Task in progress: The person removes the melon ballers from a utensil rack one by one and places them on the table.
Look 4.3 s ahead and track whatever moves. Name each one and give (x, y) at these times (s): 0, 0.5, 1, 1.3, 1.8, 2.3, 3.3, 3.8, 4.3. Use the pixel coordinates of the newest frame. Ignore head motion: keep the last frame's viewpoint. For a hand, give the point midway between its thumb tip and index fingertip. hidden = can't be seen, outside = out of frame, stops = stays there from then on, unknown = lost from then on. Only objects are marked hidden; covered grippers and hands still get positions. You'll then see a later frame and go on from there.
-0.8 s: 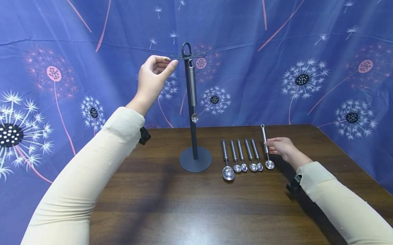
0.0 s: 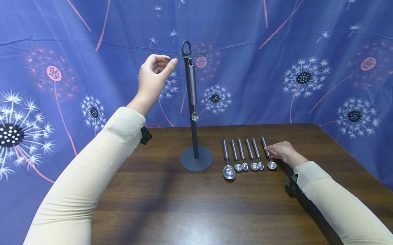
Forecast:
right hand: (272, 150) (270, 151) (271, 151) (270, 151) (273, 150) (272, 145) (234, 116) (207, 98) (198, 93)

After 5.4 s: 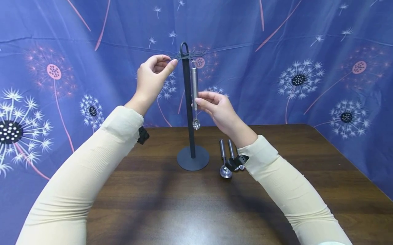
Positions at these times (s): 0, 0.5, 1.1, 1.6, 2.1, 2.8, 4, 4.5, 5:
steel melon baller with small oval scoop: (195, 95) (206, 99) (224, 110) (231, 114) (243, 120) (260, 132) (273, 149) (271, 152) (270, 152)
right hand: (199, 97) (210, 102) (229, 110) (236, 115) (248, 120) (265, 130) (278, 148) (277, 150) (277, 152)

